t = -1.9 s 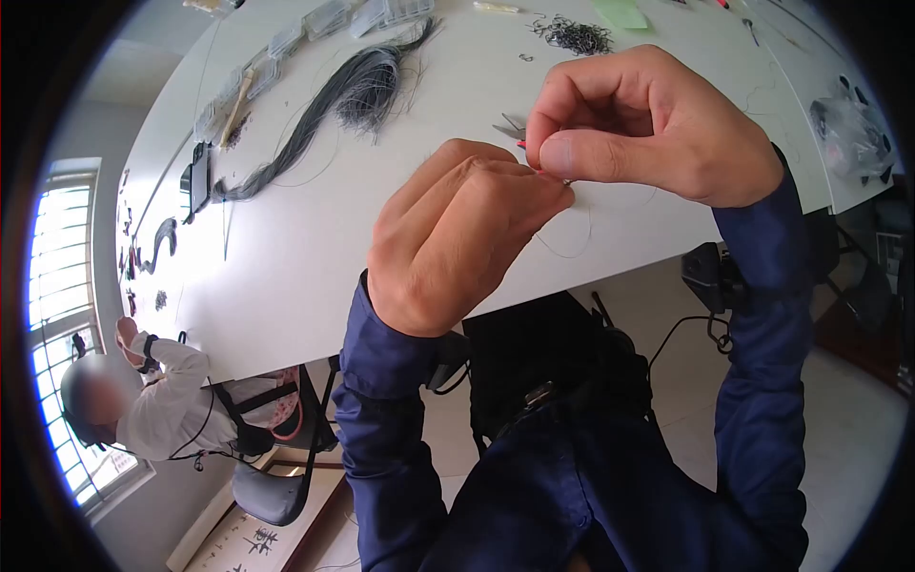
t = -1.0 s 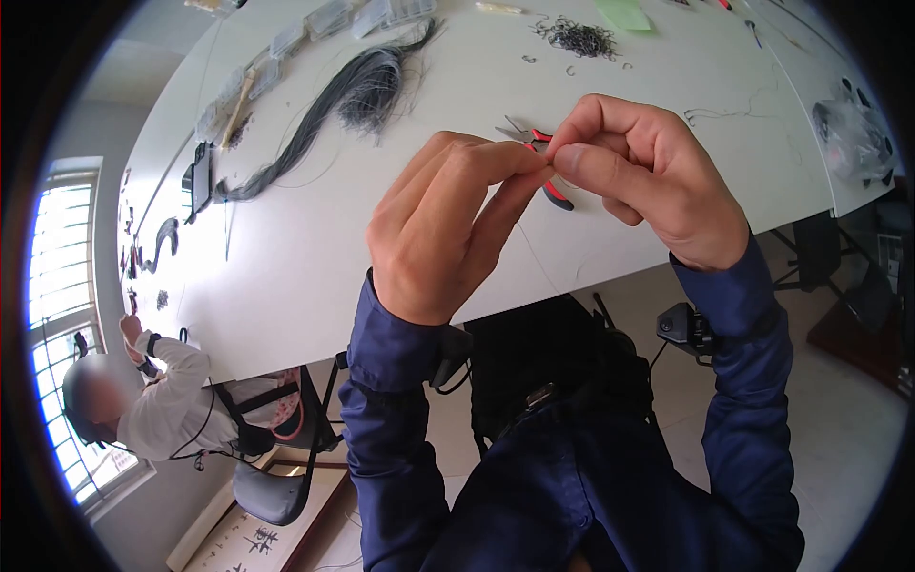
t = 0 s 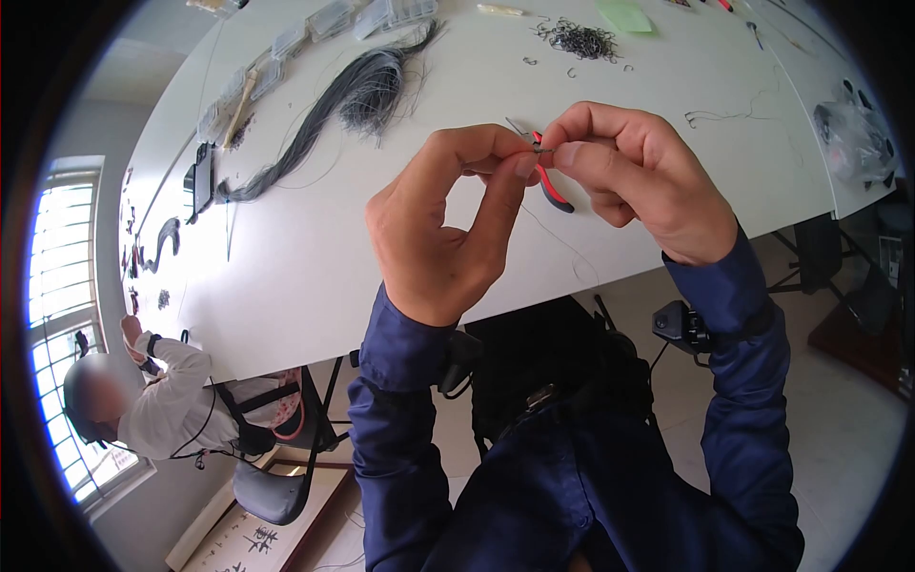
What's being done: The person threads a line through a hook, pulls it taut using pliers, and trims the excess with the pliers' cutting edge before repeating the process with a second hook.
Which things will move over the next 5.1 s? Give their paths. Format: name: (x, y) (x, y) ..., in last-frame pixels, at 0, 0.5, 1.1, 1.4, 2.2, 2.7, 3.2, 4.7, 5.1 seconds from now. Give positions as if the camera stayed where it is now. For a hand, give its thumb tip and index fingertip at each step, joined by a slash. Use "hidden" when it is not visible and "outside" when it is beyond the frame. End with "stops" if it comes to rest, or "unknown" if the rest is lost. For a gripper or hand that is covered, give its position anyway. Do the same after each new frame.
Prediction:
small fishing hook: (542, 152) (532, 135) (533, 130) (543, 143) (547, 145) (582, 176) (565, 160) (552, 150) (569, 164)
thin strand of fishing line: (562, 240) (554, 242) (552, 239) (579, 240) (573, 241) (599, 243) (592, 232) (582, 228) (600, 226)
left hand: (528, 161)/(512, 151) (517, 150)/(504, 138) (512, 144)/(502, 129) (517, 151)/(512, 140) (533, 154)/(518, 143) (550, 177)/(550, 165) (545, 166)/(540, 157) (537, 160)/(523, 150) (551, 171)/(542, 159)
right hand: (567, 155)/(542, 163) (547, 166)/(529, 169) (544, 180)/(539, 180) (572, 165)/(572, 157) (559, 174)/(555, 174) (583, 145)/(575, 146) (592, 172)/(594, 173) (558, 172)/(555, 176) (593, 155)/(593, 147)

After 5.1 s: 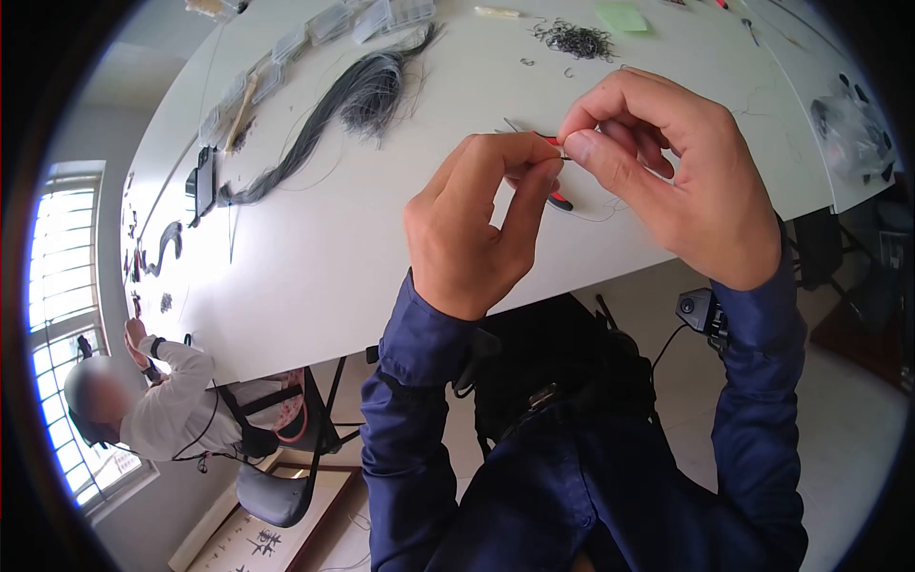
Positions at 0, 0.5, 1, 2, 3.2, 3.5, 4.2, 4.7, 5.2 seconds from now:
red and black pliers: (549, 144) (549, 144) (549, 144) (549, 144) (549, 144) (549, 144) (535, 143) (565, 117) (566, 117)
small fishing hook: (563, 159) (553, 147) (564, 161) (544, 141) (449, 70) (402, 70) (467, 93) (471, 97) (484, 99)
thin strand of fishing line: (595, 217) (583, 215) (595, 213) (552, 192) (507, 202) (492, 185) (491, 186) (495, 183) (507, 179)
left hand: (547, 166)/(537, 154) (528, 158)/(517, 149) (545, 169)/(535, 159) (525, 148)/(513, 138) (444, 82)/(453, 81) (396, 75)/(408, 78) (452, 100)/(456, 98) (455, 105)/(456, 105) (467, 110)/(464, 106)
right hand: (585, 148)/(585, 140) (557, 163)/(554, 164) (585, 148)/(585, 145) (557, 175)/(564, 176) (538, 247)/(515, 261) (564, 246)/(553, 218) (550, 173)/(565, 121) (566, 141)/(583, 132) (573, 107)/(565, 140)

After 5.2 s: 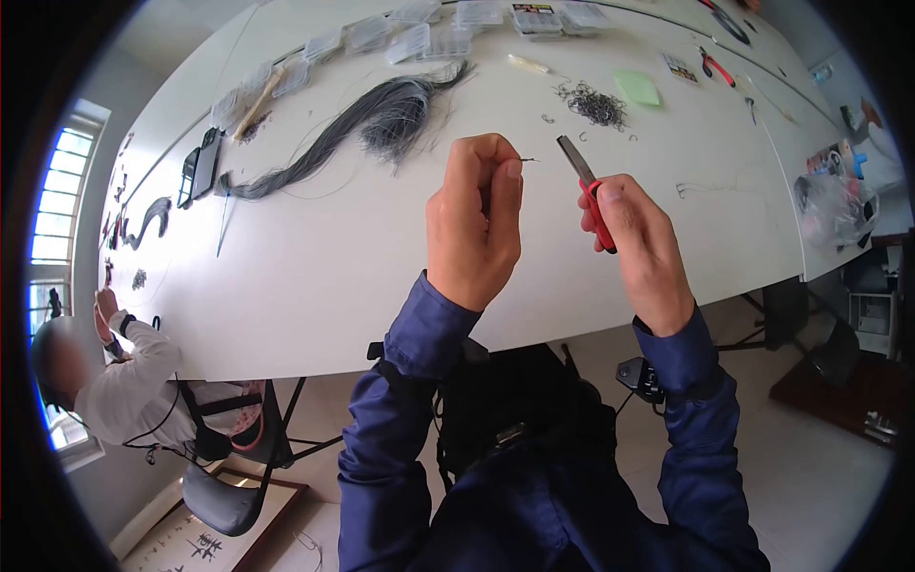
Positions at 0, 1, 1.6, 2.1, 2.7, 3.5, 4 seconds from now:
small fishing hook: (526, 159) (537, 156) (533, 159) (544, 161) (546, 161) (558, 156) (562, 154)
thin strand of fishing line: (532, 236) (539, 233) hidden hidden (559, 244) stops
left hand: (509, 165)/(506, 160) (520, 163)/(515, 155) (521, 164)/(515, 163) (529, 165)/(526, 165) (539, 168)/(527, 166) (549, 162)/(548, 159) (549, 151)/(552, 159)
right hand: (605, 184)/(586, 208) (595, 198)/(590, 223) (591, 202)/(594, 230) (599, 201)/(600, 229) (597, 200)/(600, 232) (604, 198)/(608, 229) (608, 200)/(608, 225)

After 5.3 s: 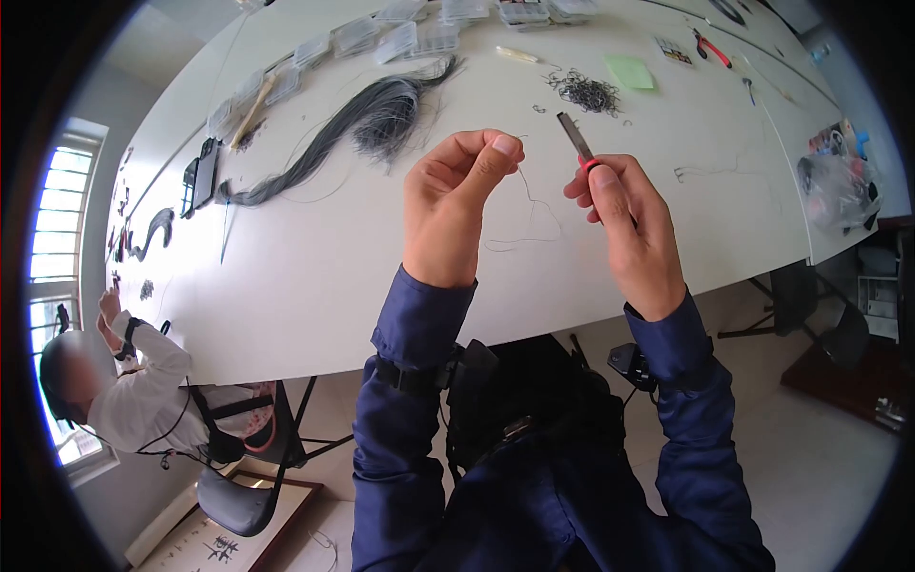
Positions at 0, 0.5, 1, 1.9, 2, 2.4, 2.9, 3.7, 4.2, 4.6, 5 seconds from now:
red and black pliers: (589, 162) (569, 178) (572, 182) (632, 151) (671, 140) (785, 161) (698, 165) (675, 140) (595, 189) (597, 189) (588, 188)
thin strand of fishing line: (536, 207) (530, 207) (528, 204) (522, 133) (545, 123) (607, 126) (566, 161) (572, 160) (614, 152) stops
left hand: (507, 143)/(514, 145) (515, 146)/(516, 148) (507, 143)/(514, 148) (487, 148)/(496, 157) (476, 152)/(486, 161) (452, 166)/(466, 174) (488, 165)/(489, 171) (511, 183)/(502, 185) (550, 225)/(547, 209) (537, 233)/(538, 216) (546, 237)/(546, 223)
right hand: (593, 169)/(584, 176) (581, 182)/(575, 197) (578, 185)/(577, 209) (643, 146)/(626, 177) (685, 135)/(664, 166) (795, 154)/(777, 166) (680, 184)/(670, 174) (648, 149)/(639, 155) (578, 209)/(573, 224) (581, 214)/(570, 230) (578, 212)/(557, 225)

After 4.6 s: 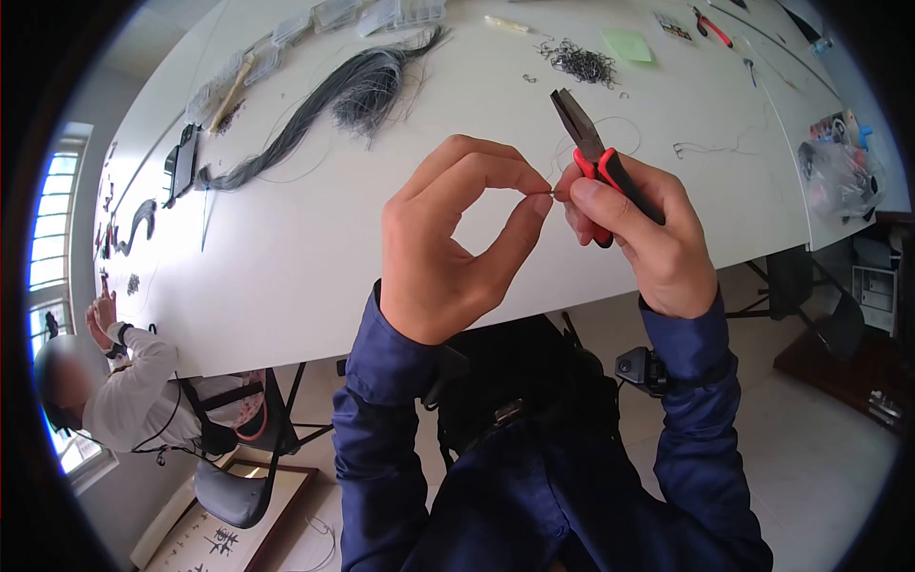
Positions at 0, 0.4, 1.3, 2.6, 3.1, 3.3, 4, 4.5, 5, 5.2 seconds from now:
red and black pliers: (596, 159) (587, 157) (598, 193) (599, 215) (596, 197) (591, 195) (608, 158) (601, 132) (564, 167) (573, 161)
small fishing hook: (553, 192) (555, 199) (533, 168) (533, 167) (527, 163) (530, 157) (522, 141) (550, 170) (559, 222) (547, 202)
thin strand of fishing line: (618, 120) (619, 120) (613, 119) (612, 123) (609, 121) (605, 119) (563, 150) (628, 125) (609, 121) (609, 120)
left hand: (528, 207)/(529, 187) (538, 211)/(539, 195) (521, 179)/(516, 165) (520, 176)/(518, 166) (514, 173)/(523, 166) (513, 164)/(521, 164) (493, 148)/(510, 147) (524, 172)/(534, 149) (535, 225)/(545, 206) (525, 211)/(530, 196)
right hand: (578, 185)/(566, 204) (576, 182)/(551, 198) (609, 199)/(579, 200) (599, 221)/(587, 238) (596, 197)/(590, 232) (590, 194)/(585, 233) (588, 187)/(583, 194) (571, 171)/(559, 163) (583, 205)/(544, 205) (598, 166)/(553, 196)

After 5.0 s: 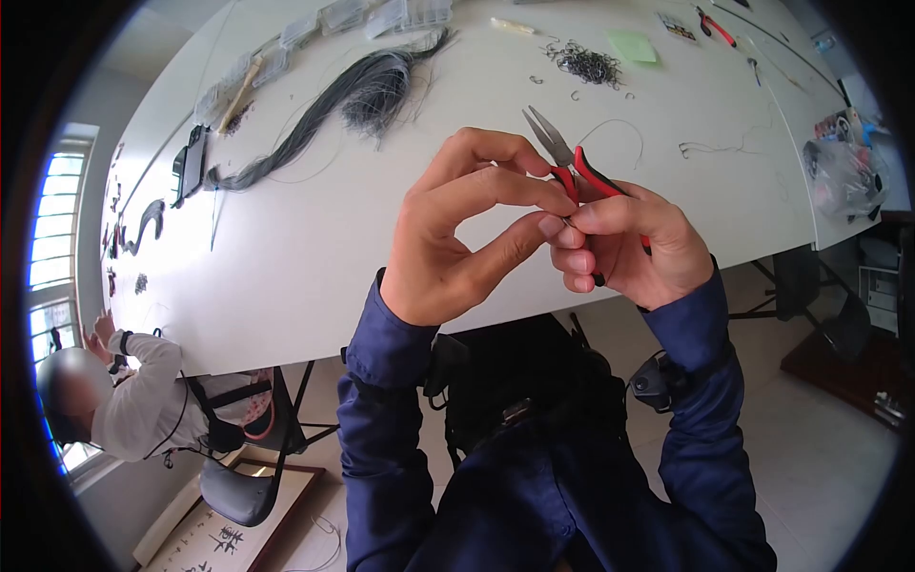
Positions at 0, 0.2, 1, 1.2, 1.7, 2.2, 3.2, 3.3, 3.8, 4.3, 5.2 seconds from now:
red and black pliers: (572, 166) (581, 161) (591, 204) (591, 205) (591, 202) (592, 196) (599, 155) (593, 150) (637, 135) (629, 149) (646, 144)
small fishing hook: (568, 220) (556, 201) (535, 180) (535, 181) (534, 180) (526, 180) (554, 185) (560, 192) (564, 172) (558, 167) (562, 148)
thin strand of fishing line: (615, 122) (615, 120) (600, 123) (600, 123) (599, 121) (597, 121) (616, 118) (617, 119) (592, 128) (592, 128) (601, 122)
left hand: (544, 224)/(554, 204) (534, 210)/(539, 194) (510, 189)/(510, 178) (512, 191)/(512, 178) (509, 189)/(509, 178) (504, 190)/(501, 184) (527, 192)/(535, 172) (530, 197)/(542, 176) (533, 183)/(536, 179) (544, 176)/(550, 174) (547, 156)/(559, 155)
right hand: (591, 203)/(553, 203) (605, 166)/(561, 194) (585, 215)/(598, 211) (583, 217)/(599, 217) (584, 212)/(598, 210) (584, 207)/(598, 203) (602, 167)/(569, 185) (587, 177)/(562, 181) (588, 174)/(591, 159) (569, 179)/(587, 154) (575, 159)/(597, 151)

